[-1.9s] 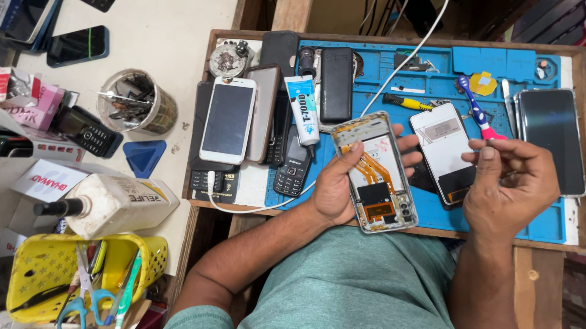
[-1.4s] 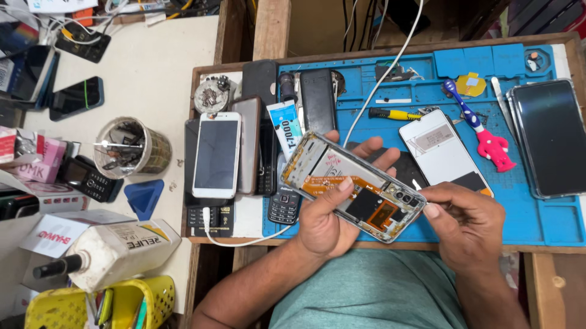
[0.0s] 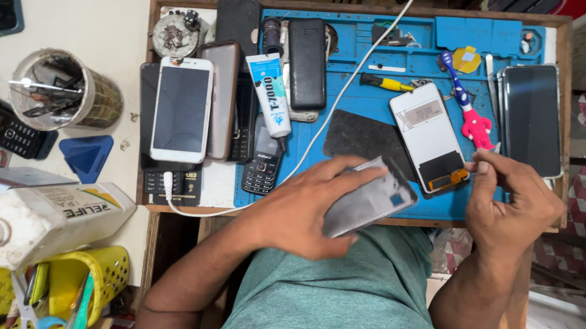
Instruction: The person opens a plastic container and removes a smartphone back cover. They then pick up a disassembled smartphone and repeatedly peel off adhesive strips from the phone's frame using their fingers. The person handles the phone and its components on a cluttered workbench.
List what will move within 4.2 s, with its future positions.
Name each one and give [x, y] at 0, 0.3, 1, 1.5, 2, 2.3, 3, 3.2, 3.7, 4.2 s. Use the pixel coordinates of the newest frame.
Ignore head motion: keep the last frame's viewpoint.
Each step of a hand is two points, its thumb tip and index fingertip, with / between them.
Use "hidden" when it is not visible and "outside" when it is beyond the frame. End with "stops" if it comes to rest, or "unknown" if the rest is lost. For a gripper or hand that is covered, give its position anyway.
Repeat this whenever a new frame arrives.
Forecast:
disassembled smartphone frame with orange flex cables: [366, 198] [371, 169] [354, 185] [367, 182] [365, 174] [349, 180] [330, 171] [328, 167] [337, 171] [337, 172]
white-backed phone display panel: [428, 139] [428, 139] [428, 139] [428, 139] [428, 139] [428, 139] [428, 139] [428, 139] [442, 131] [450, 129]
small metal scalpel blade: [495, 149] hidden hidden hidden hidden [393, 156] stops
left hand: [350, 242]/[381, 165] [362, 208]/[379, 139] [368, 189]/[375, 135] [383, 178]/[385, 132] [381, 192]/[357, 115] [364, 184]/[356, 120] [321, 153]/[368, 131] [314, 145]/[361, 131] [327, 150]/[370, 140] [332, 152]/[372, 145]
right hand: [488, 156]/[482, 154] [482, 165]/[491, 152] [416, 173]/[420, 171] [410, 156]/[411, 152] [474, 146]/[497, 137] [499, 163]/[561, 131] [507, 154]/[557, 139] [458, 173]/[497, 148] [425, 171]/[484, 128] [436, 165]/[496, 132]

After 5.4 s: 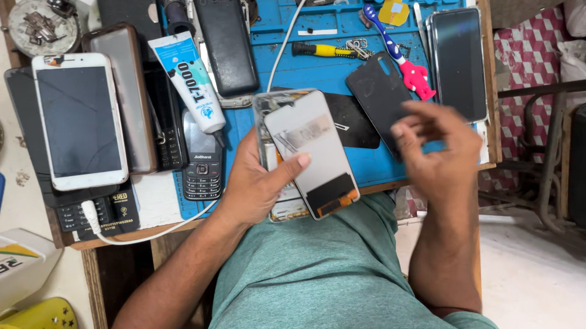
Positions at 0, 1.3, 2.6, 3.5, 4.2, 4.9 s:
disassembled smartphone frame with orange flex cables: [273, 157] [274, 151] [267, 132] hidden [289, 28] [289, 28]
white-backed phone display panel: [311, 154] [264, 141] [272, 206] [294, 96] [308, 102] [328, 111]
black smartphone back cover: [383, 99] [297, 108] [311, 134] [308, 61] [331, 69] [310, 147]
small metal scalpel blade: [340, 126] hidden hidden [385, 139] [381, 126] [375, 141]
left hand: [307, 157]/[302, 118] [271, 125]/[279, 95] [300, 144]/[298, 72] [314, 45]/[356, 22] [343, 106]/[364, 59] [332, 173]/[334, 123]
right hand: [384, 129]/[399, 105] [297, 176]/[327, 121] [420, 98]/[429, 94] [394, 141]/[395, 136] [384, 132]/[382, 123] [406, 123]/[409, 121]

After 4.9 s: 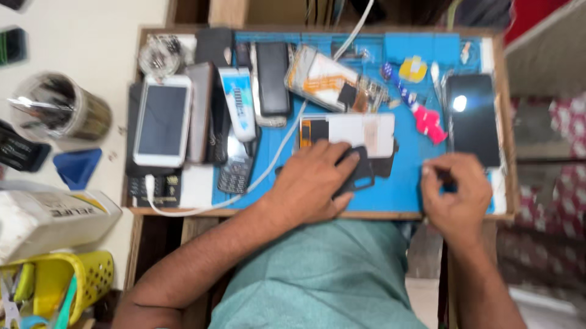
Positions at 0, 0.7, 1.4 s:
small metal scalpel blade: [397, 181] [389, 194] [391, 195]
left hand: [350, 200]/[357, 156] [363, 207]/[372, 180] [366, 207]/[375, 183]
right hand: [427, 167]/[429, 165] [396, 199]/[397, 193] [395, 198]/[398, 197]

